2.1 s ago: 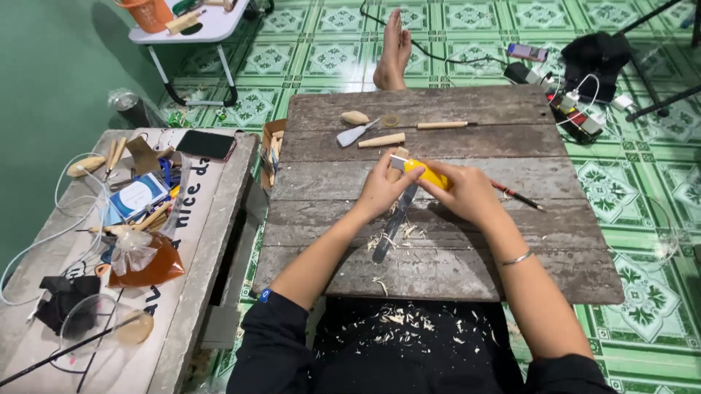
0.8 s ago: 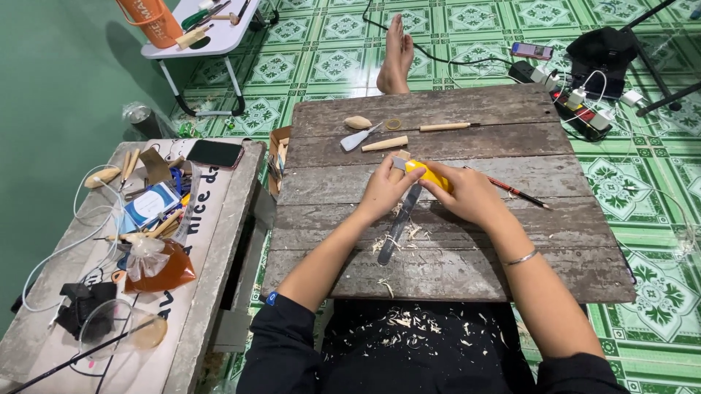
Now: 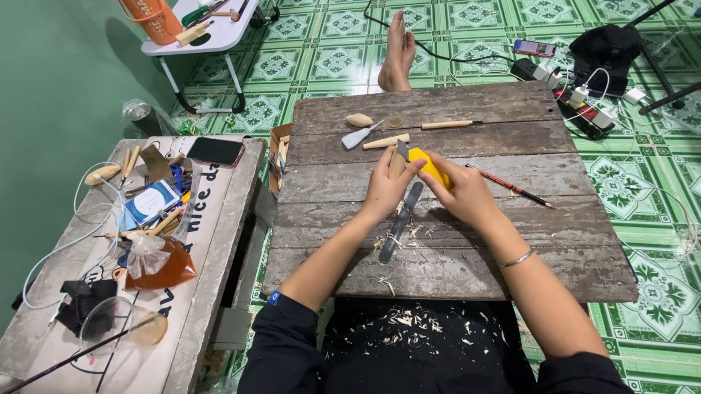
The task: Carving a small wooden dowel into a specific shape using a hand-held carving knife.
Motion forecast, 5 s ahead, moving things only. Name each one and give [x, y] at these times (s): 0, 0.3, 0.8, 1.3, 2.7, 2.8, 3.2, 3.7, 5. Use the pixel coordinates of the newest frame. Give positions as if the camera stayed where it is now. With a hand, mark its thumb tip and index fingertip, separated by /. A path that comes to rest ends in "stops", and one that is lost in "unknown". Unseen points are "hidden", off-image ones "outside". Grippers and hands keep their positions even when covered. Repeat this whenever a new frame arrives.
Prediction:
yellow utility knife: [427, 165] [432, 172] [432, 172] [432, 169] [432, 168] [433, 172] [433, 167] [431, 163] [448, 140]
short thick wooden dowel: [396, 163] [403, 164] [401, 164] [401, 162] [401, 167] [402, 165] [402, 165] [399, 163] [406, 116]
left hand: [427, 158]/[411, 159] [430, 171]/[419, 156] [434, 171]/[415, 173] [435, 164]/[412, 175] [432, 168]/[416, 170] [434, 173]/[418, 165] [429, 163]/[416, 171] [428, 163]/[415, 164] [428, 141]/[428, 103]
right hand: [426, 180]/[425, 155] [433, 183]/[432, 162] [432, 183]/[431, 160] [429, 179]/[430, 157] [431, 180]/[431, 158] [431, 186]/[433, 163] [432, 178]/[433, 156] [431, 176]/[433, 154] [442, 145]/[446, 161]

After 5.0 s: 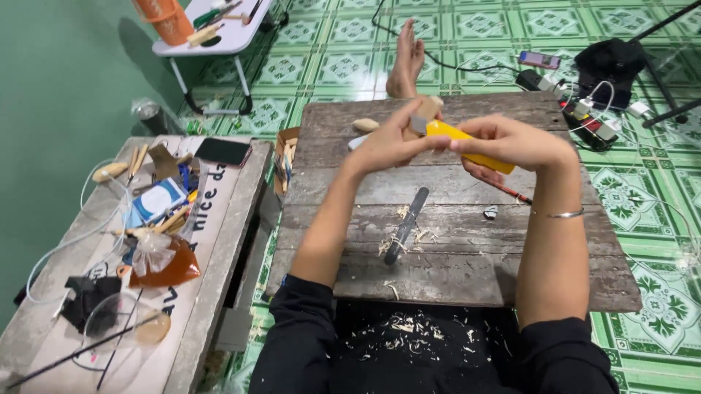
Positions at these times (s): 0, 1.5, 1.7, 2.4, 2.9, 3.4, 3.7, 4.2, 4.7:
yellow utility knife: [462, 143] [497, 162] [497, 157] [441, 153] [440, 168] stops
short thick wooden dowel: [422, 118] [443, 137] [445, 133] [408, 147] [411, 158] stops
left hand: [443, 143]/[444, 106] [481, 171]/[472, 148] [482, 165]/[478, 135] [444, 149]/[422, 157] [438, 168]/[424, 165] [435, 166]/[418, 168] [440, 164]/[421, 165] [435, 170]/[419, 173] [438, 170]/[422, 173]
right hand: [456, 148]/[459, 164] [491, 183]/[492, 141] [490, 174]/[494, 137] [441, 162]/[440, 145] [437, 175]/[430, 161] stops

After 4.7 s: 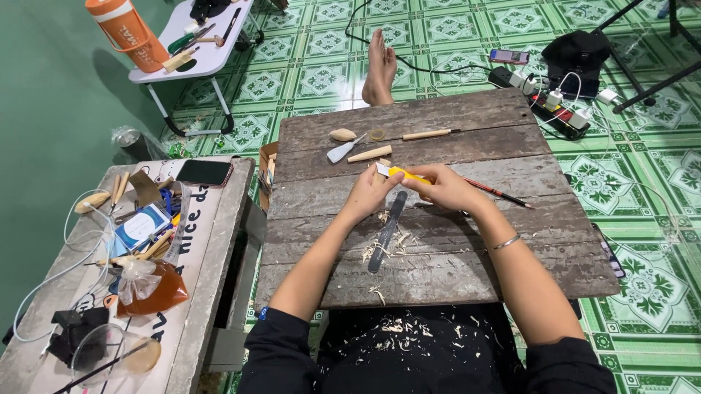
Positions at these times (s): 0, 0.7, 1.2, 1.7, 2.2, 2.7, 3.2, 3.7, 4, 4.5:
right hand: [408, 181]/[398, 171] [409, 182]/[397, 170] [404, 177]/[395, 162] [408, 184]/[394, 171] [411, 179]/[399, 175] [412, 181]/[405, 187] [407, 176]/[400, 178] [415, 185]/[406, 184] [411, 176]/[401, 175] [412, 183]/[403, 179]

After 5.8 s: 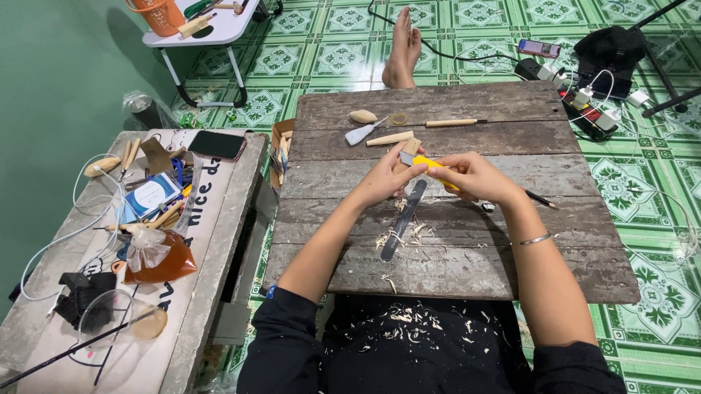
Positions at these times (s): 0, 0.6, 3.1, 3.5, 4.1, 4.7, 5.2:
yellow utility knife: [430, 169] [426, 162] [423, 159] [415, 161] stops
short thick wooden dowel: [406, 154] [401, 151] [387, 145] stops
left hand: [426, 165]/[422, 154] [418, 150]/[411, 157] [404, 139]/[395, 151] stops
right hand: [438, 172]/[425, 169] [427, 163]/[420, 159] [484, 389]/outside [468, 166]/[474, 168] [495, 141]/[485, 144] [502, 148]/[493, 147] [500, 147]/[496, 153]

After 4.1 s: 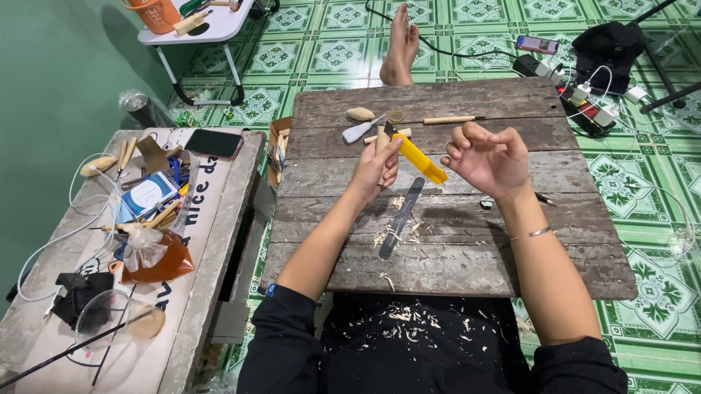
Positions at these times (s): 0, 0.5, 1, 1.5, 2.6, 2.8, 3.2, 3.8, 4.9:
short thick wooden dowel: [381, 142] [381, 142] [382, 142] [383, 142] [383, 143] [384, 143] [383, 143] [382, 143] [396, 151]
left hand: [398, 135]/[390, 148] [398, 135]/[390, 148] [399, 136]/[390, 149] [399, 137]/[391, 148] [401, 138]/[392, 150] [400, 138]/[392, 149] [400, 137]/[392, 149] [399, 137]/[391, 149] [419, 151]/[406, 157]
right hand: [495, 136]/[484, 140] [501, 144]/[493, 142] [500, 142]/[495, 149] [475, 154]/[479, 136] [493, 134]/[492, 132] [480, 136]/[490, 118] [473, 139]/[496, 113] [467, 129]/[465, 113] [423, 164]/[440, 167]

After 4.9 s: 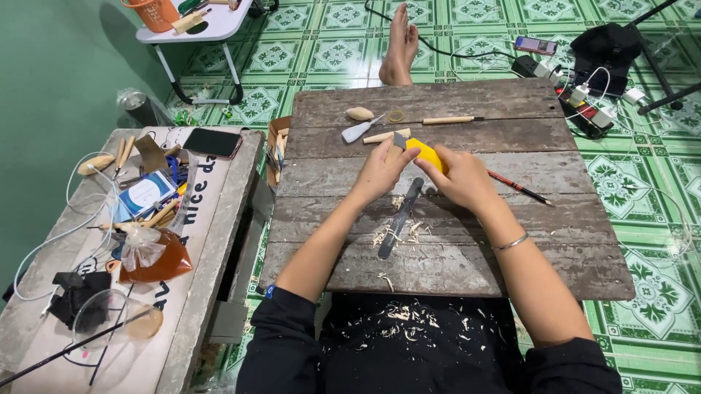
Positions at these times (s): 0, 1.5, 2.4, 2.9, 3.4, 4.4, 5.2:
left hand: [417, 152]/[404, 158] [421, 164]/[408, 157] [422, 159]/[411, 153] [421, 165]/[413, 154] [421, 162]/[413, 153] [422, 161]/[413, 151] [423, 164]/[417, 149]

